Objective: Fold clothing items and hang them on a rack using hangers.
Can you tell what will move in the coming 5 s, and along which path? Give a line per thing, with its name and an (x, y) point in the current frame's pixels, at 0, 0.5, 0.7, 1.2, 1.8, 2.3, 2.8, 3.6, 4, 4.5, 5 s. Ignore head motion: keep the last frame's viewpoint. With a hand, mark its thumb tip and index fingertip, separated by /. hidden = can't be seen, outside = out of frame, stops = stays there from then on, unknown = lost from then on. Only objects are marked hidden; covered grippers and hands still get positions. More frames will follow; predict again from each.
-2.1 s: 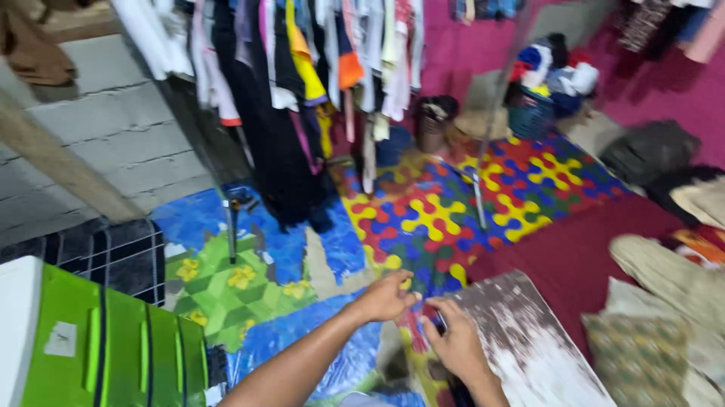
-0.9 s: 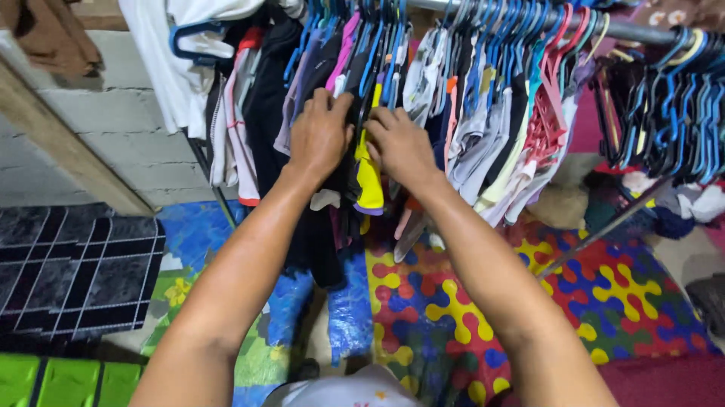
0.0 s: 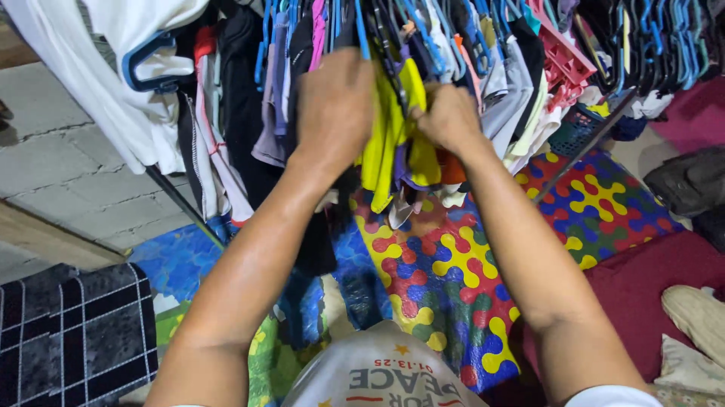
yellow shirt with purple trim: (397, 130) (401, 132) (399, 124) (375, 125) (384, 128) (376, 141) (390, 232) (549, 332) (595, 295) (581, 318) (572, 288)
black plastic hanger: (391, 74) (391, 74) (391, 74) (370, 22) outside (360, 6) (418, 213) (596, 273) (611, 250) (606, 254) (602, 252)
blue plastic hanger: (361, 32) (361, 32) (361, 32) (352, 9) outside (334, 70) (353, 227) (656, 223) (669, 164) (717, 81) outside
black shirt: (343, 34) (359, 170) (340, 140) (346, 125) stops
left hand: (368, 92)/(366, 69) (381, 80)/(372, 47) (362, 64)/(339, 33) (363, 36)/(341, 3) (364, 14)/(357, 24) (343, 103)/(341, 97) (350, 251)/(347, 251) (578, 235)/(570, 247) (578, 184)/(564, 190) (618, 106)/(603, 112) (649, 38)/(647, 44)
right hand: (415, 110)/(420, 92) (414, 100)/(436, 75) (409, 89)/(422, 66) (373, 51)/(388, 7) (369, 25)/(361, 10) (365, 57)/(359, 37) (416, 242)/(418, 242) (584, 287)/(577, 287) (596, 271)/(591, 274) (591, 266)/(582, 264) (587, 266)/(574, 262)

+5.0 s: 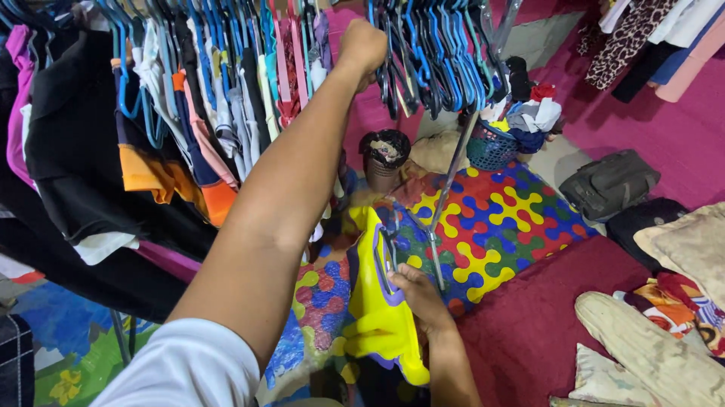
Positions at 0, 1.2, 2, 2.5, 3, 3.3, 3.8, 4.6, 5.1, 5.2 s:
yellow shirt with purple trim: (382, 300) (311, 328) (307, 326) (341, 312) (363, 323) (357, 328) (345, 330) (313, 330) (317, 327) (322, 326)
black plastic hanger: (387, 258) (317, 276) (320, 270) (362, 260) (367, 255) (364, 265) (345, 281) (324, 284) stops
blue plastic hanger: (372, 16) (390, 53) stops
blue plastic hanger: (127, 79) (127, 79) (130, 63) (19, 159) (285, 32) (352, 38) (372, 56) stops
black shirt: (74, 147) (21, 228) outside stops
left hand: (375, 36)/(380, 42) (109, 114)/(101, 89) (140, 110)/(131, 120) (80, 268)/(59, 214) (304, 79)/(295, 43) (342, 33)/(342, 27) (206, 79)/(209, 88) (238, 89)/(194, 48) (205, 69)/(204, 72) (199, 71)/(195, 69)
right hand: (390, 272)/(382, 270) (312, 287)/(312, 294) (319, 285)/(320, 293) (356, 274)/(351, 278) (362, 278)/(358, 282) (361, 280)/(354, 280) (342, 301)/(345, 303) (329, 300)/(330, 299) stops

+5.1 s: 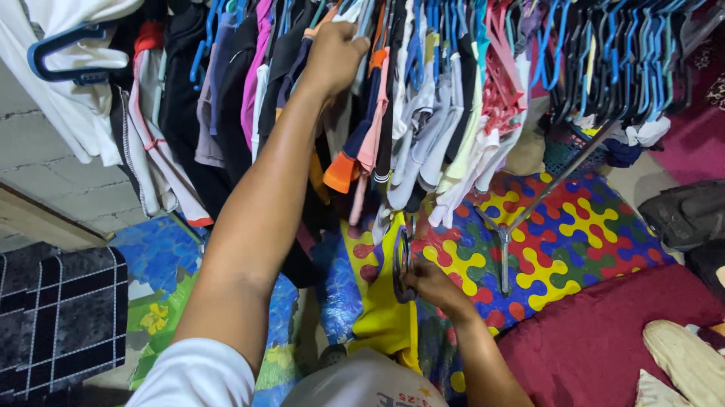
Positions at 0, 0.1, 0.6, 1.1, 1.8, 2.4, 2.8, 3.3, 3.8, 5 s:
yellow shirt with purple trim: (385, 300) (389, 300) (402, 305) (422, 294) (471, 274) (459, 300) (478, 298) (531, 326) (513, 319) (429, 328)
black plastic hanger: (402, 262) (403, 262) (409, 260) (460, 243) (481, 218) (484, 233) (494, 244) (560, 262) (566, 263) (634, 340)
pale blue-grey hangers: (365, 20) (362, 20) (342, 35) (327, 103) (511, 62) (529, 63) (561, 91) hidden hidden hidden
left hand: (366, 42)/(362, 44) (362, 42)/(356, 39) (353, 6)/(356, 15) (332, 108)/(340, 123) (528, 39)/(531, 52) (536, 46)/(537, 55) (576, 55)/(567, 56) (511, 247)/(504, 235) (523, 248)/(511, 243) (461, 234)/(444, 244)
right hand: (403, 278)/(401, 279) (403, 278)/(403, 281) (405, 278)/(404, 279) (452, 258)/(467, 230) (479, 231)/(487, 210) (485, 242)/(491, 224) (503, 262)/(504, 249) (604, 296)/(602, 281) (669, 307)/(668, 302) outside

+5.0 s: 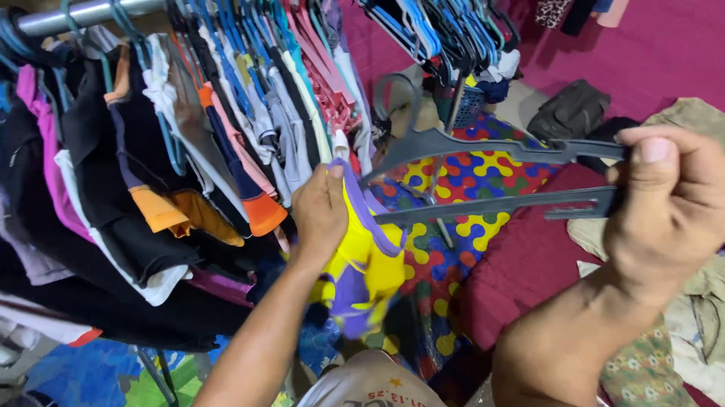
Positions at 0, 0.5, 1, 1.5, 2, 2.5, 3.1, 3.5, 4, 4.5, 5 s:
yellow shirt with purple trim: (360, 260) (378, 244) (356, 221) (355, 257) (376, 287) (348, 304) (334, 322) (320, 312) (435, 340) (549, 321) (591, 388)
black plastic hanger: (481, 172) (534, 199) (461, 189) (440, 114) (418, 39) (406, 36) hidden hidden hidden hidden hidden
left hand: (343, 169)/(337, 186) (348, 153)/(347, 172) (362, 122)/(363, 130) (375, 153)/(371, 163) (382, 200)/(378, 215) (383, 205)/(381, 221) (346, 252)/(345, 261) (363, 243)/(371, 252) (473, 306)/(479, 318) (541, 247)/(554, 225) (521, 262)/(523, 251)
right hand: (651, 143)/(632, 147) (651, 195)/(638, 185) (613, 191)/(600, 187) unknown

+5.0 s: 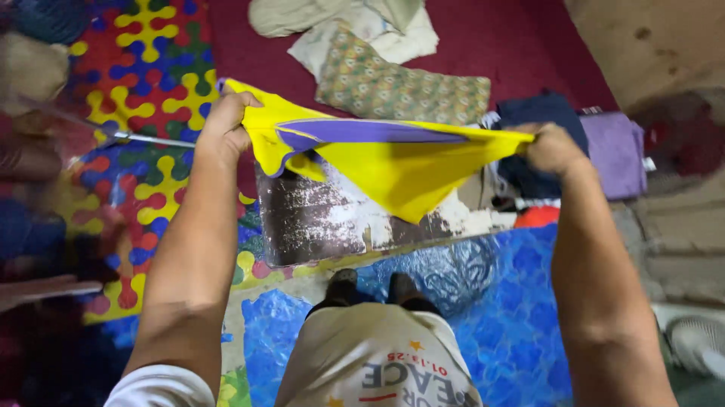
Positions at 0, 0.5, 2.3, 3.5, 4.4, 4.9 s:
yellow shirt with purple trim: (385, 158) (362, 120) (383, 165) (382, 168) (338, 159) (332, 167)
left hand: (257, 98)/(255, 82) (261, 144)/(257, 135) (299, 156)/(297, 149) (323, 180)/(326, 169) (297, 175)/(290, 176) (320, 197)/(306, 168)
right hand: (522, 150)/(505, 138) (485, 145)/(471, 125) (462, 145)/(466, 131) (447, 177)/(460, 177) (319, 190)/(318, 182) (358, 169)/(357, 164)

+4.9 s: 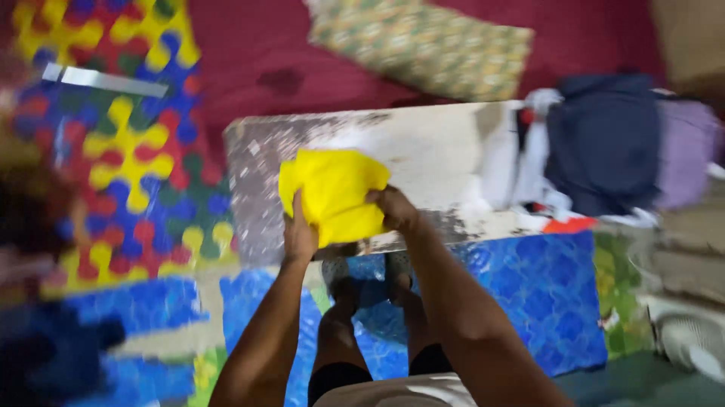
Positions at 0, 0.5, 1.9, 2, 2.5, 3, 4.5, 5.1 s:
yellow shirt with purple trim: (334, 194) (485, 251) (700, 157) (703, 154) outside outside hidden hidden
left hand: (316, 225)/(298, 189) (444, 247)/(437, 223) (669, 213)/(658, 168) (678, 222)/(678, 179) (715, 231)/(701, 199) (492, 365)/(481, 341) unknown
right hand: (368, 196)/(364, 183) (493, 311)/(465, 268) (686, 180)/outside (658, 185)/(691, 156) (716, 199)/(700, 185) (494, 392)/(465, 367) unknown

